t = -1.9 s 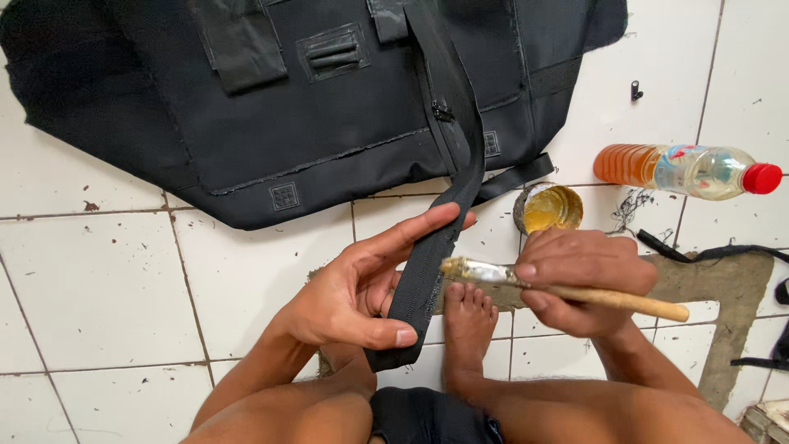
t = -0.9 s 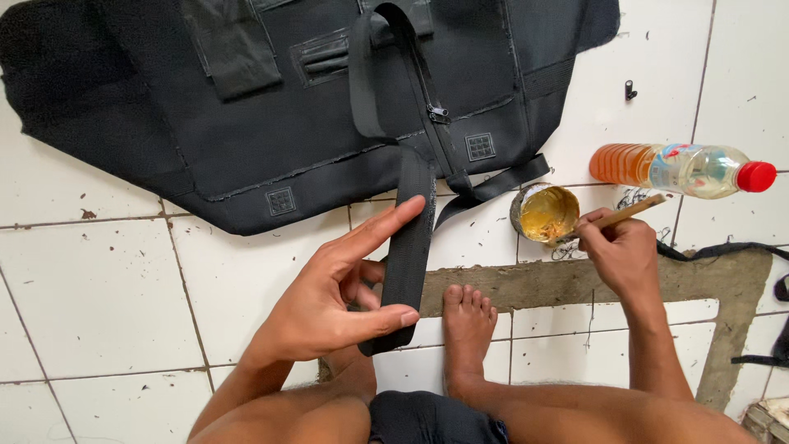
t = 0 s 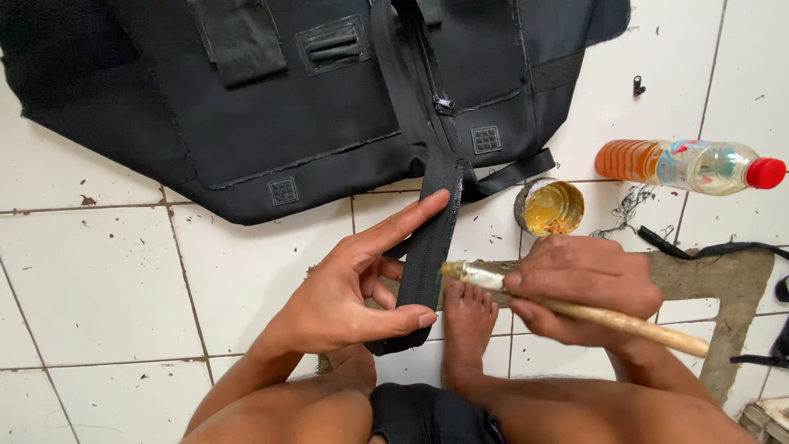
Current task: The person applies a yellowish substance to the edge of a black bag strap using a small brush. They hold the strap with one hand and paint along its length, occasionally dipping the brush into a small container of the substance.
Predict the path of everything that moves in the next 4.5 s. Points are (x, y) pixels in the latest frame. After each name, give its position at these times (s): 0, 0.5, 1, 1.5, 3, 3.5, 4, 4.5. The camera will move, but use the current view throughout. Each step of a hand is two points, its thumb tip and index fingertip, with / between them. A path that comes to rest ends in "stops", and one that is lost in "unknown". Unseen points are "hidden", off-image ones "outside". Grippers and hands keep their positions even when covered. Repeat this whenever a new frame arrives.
wooden-handled brush: (574, 310) (576, 289) (670, 228) (616, 218) (568, 305) (567, 306) (578, 258) (578, 219)
black zipper strap: (429, 241) (428, 240) (417, 237) (412, 211) (422, 243) (420, 248) (419, 247) (391, 219)
left hand: (434, 314)/(443, 198) (433, 318)/(444, 199) (428, 298)/(433, 203) (411, 277)/(419, 212) (426, 311)/(442, 215) (425, 315)/(436, 213) (422, 316)/(435, 213) (401, 268)/(403, 250)
right hand: (508, 298)/(514, 281) (513, 277)/(521, 264) (607, 212)/(604, 207) (585, 214)/(581, 216) (502, 295)/(506, 278) (504, 303)/(502, 286) (522, 244)/(528, 231) (552, 214)/(551, 213)

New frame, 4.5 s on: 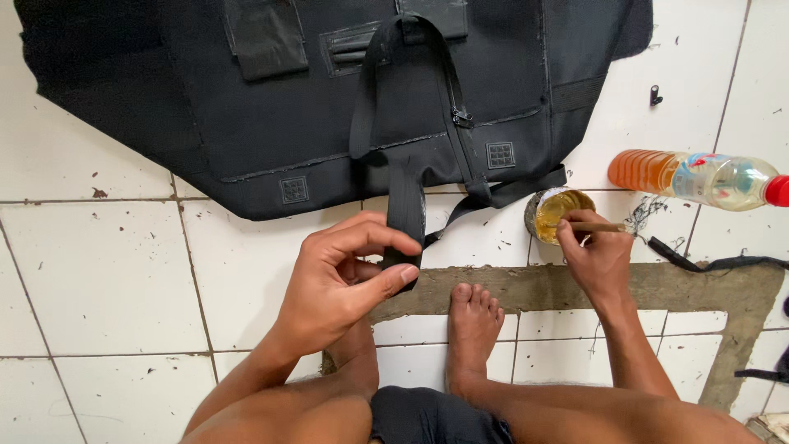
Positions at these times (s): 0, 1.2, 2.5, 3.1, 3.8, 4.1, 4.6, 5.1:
wooden-handled brush: (589, 227) (543, 260) (511, 264) (526, 216) (602, 230) (624, 216) (565, 268) (528, 258)
left hand: (415, 271)/(416, 254) (422, 269)/(424, 190) (414, 267)/(419, 189) (410, 274)/(417, 194) (404, 252)/(411, 215) (405, 278)/(409, 200) (414, 292)/(417, 199) (412, 292)/(419, 201)
right hand: (563, 221)/(562, 219) (498, 260)/(493, 247) (467, 266)/(461, 258) (490, 208)/(482, 195) (577, 224)/(574, 223) (597, 225)/(596, 247) (519, 273)/(516, 254) (478, 255)/(478, 241)

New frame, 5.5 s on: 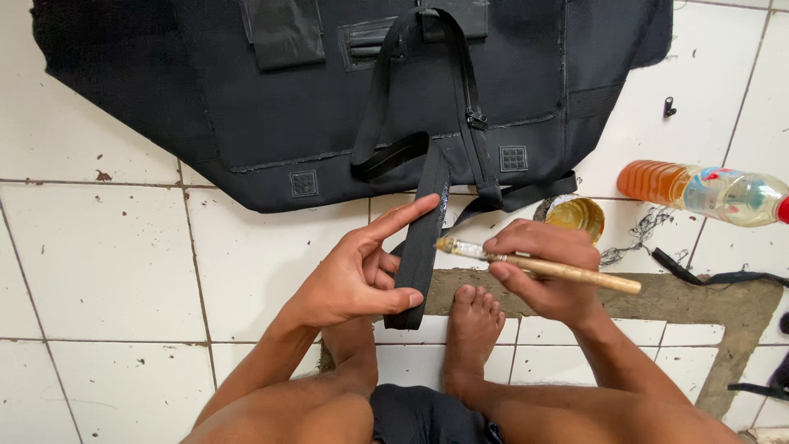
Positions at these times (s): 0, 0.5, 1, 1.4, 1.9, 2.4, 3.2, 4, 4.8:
wooden-handled brush: (539, 265) (540, 278) (615, 245) (622, 244) (595, 287) (550, 275) (548, 266) (554, 262) (547, 263)
black zipper strap: (422, 237) (420, 236) (400, 211) (409, 234) (421, 241) (419, 243) (422, 251) stops
left hand: (425, 295)/(435, 202) (422, 298)/(433, 203) (408, 274)/(407, 251) (414, 291)/(424, 215) (422, 305)/(436, 211) (415, 303)/(438, 211) (418, 313)/(439, 216) (414, 318)/(439, 216) (414, 318)/(439, 215)
right hand: (491, 263)/(491, 250) (496, 284)/(493, 266) (585, 238)/(585, 237) (593, 248)/(592, 261) (537, 288)/(536, 266) (487, 267)/(492, 254) (489, 260)/(495, 245) (495, 245)/(505, 237) (487, 254)/(495, 243)

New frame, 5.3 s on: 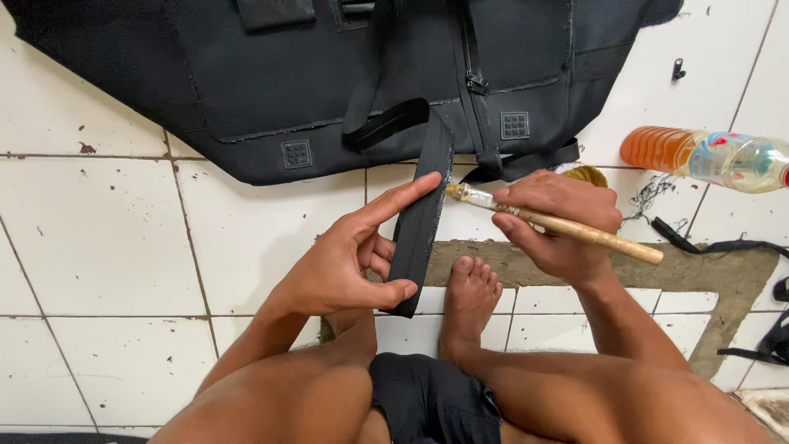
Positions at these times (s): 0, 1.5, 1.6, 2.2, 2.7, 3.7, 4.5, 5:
wooden-handled brush: (555, 223) (472, 241) (468, 251) (483, 248) (591, 200) (649, 76) (504, 304) (656, 244)
black zipper strap: (419, 222) (425, 210) (416, 207) (392, 150) (415, 171) (453, 127) (361, 253) (307, 222)
left hand: (410, 286)/(436, 180) (406, 191)/(417, 151) (393, 168)/(406, 132) (308, 1)/(304, 18) (277, 156)/(282, 129) (353, 161)/(357, 136) (353, 165)/(349, 150) (260, 306)/(291, 264)
right hand: (493, 211)/(502, 203) (427, 267)/(470, 229) (427, 266)/(464, 238) (439, 266)/(478, 239) (550, 202)/(593, 188) (593, 98)/(651, 70) (477, 336)/(480, 297) (662, 221)/(642, 210)

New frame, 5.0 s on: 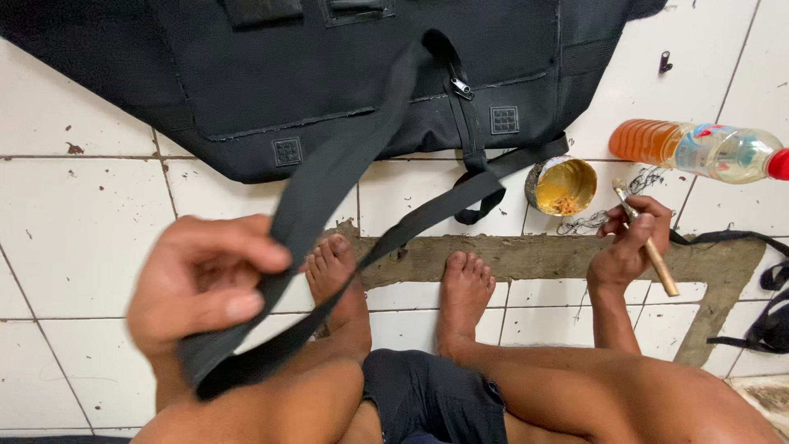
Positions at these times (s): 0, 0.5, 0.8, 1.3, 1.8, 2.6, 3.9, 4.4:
wooden-handled brush: (645, 238) (611, 222) (612, 204) (592, 278) (550, 258) (532, 281) (591, 241) (554, 254)
black zipper strap: (296, 222) (390, 175) (398, 179) (434, 211) (427, 213) (422, 211) (425, 217) (427, 219)
left hand: (249, 306)/(281, 265) (384, 201)/(402, 151) (397, 227)/(411, 140) (417, 259)/(454, 182) (411, 266)/(447, 184) (415, 260)/(442, 176) (408, 263)/(446, 180) (414, 267)/(449, 184)
right hand: (649, 215)/(631, 204) (592, 197)/(584, 203) (577, 205)/(575, 236) (511, 269)/(522, 252) (475, 243)/(486, 227) (460, 278)/(467, 264) (532, 251)/(526, 230) (481, 235)/(487, 226)

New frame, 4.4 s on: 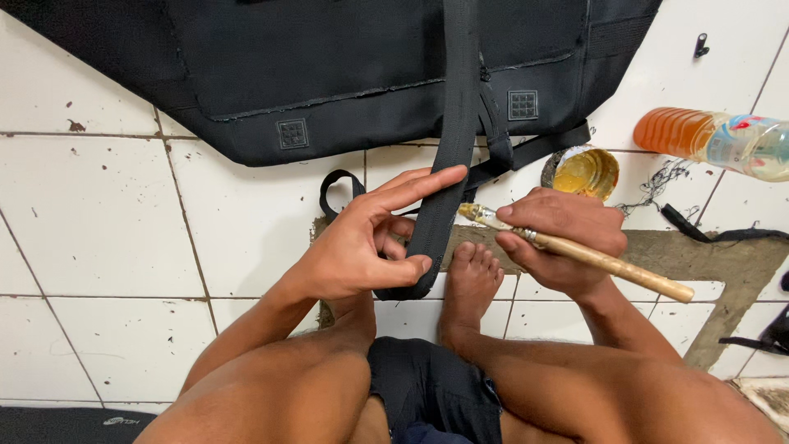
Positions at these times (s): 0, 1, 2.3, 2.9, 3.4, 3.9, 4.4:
wooden-handled brush: (574, 252) (635, 188) (570, 256) (565, 280) (587, 239) (605, 196) (624, 199)
left hand: (424, 260)/(464, 173) (421, 231)/(441, 179) (425, 257)/(467, 178) (429, 257)/(465, 177) (418, 266)/(467, 173) (427, 230)/(449, 184) (422, 254)/(455, 160)
right hand: (496, 229)/(503, 219) (597, 177)/(595, 178) (492, 238)/(496, 224) (486, 271)/(488, 256) (514, 216)/(517, 203) (571, 186)/(575, 184) (578, 226)/(572, 225)

